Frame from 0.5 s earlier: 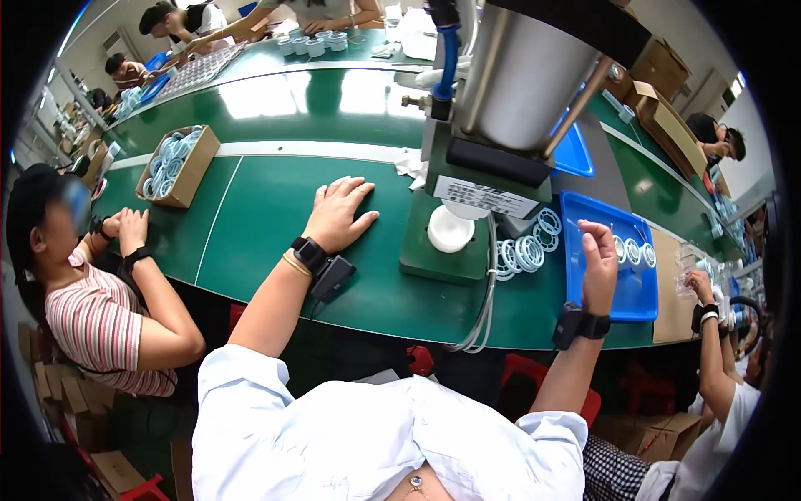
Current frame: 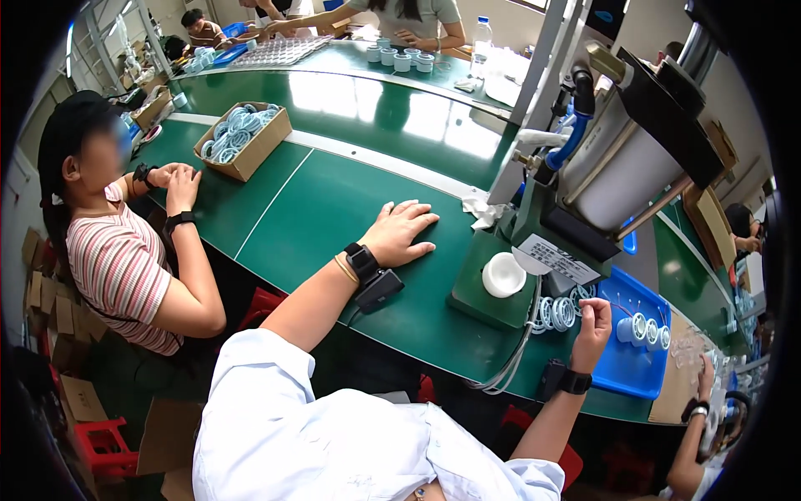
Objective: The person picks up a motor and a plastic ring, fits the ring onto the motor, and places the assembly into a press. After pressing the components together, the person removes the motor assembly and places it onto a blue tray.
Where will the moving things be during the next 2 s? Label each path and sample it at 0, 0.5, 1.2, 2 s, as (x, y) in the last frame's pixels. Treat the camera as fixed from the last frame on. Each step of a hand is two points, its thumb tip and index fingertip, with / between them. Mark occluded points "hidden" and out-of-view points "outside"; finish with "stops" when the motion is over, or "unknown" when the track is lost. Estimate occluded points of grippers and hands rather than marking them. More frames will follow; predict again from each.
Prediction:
light blue cylindrical motor assembly with ring: hidden (271, 202) (339, 201) (514, 267)
left hand: (429, 247)/(433, 216) (430, 252)/(438, 221) (352, 223)/(350, 189) (509, 295)/(507, 242)
right hand: (587, 306)/(583, 305) (587, 306)/(584, 306) (587, 303)/(583, 302) (567, 299)/(567, 288)

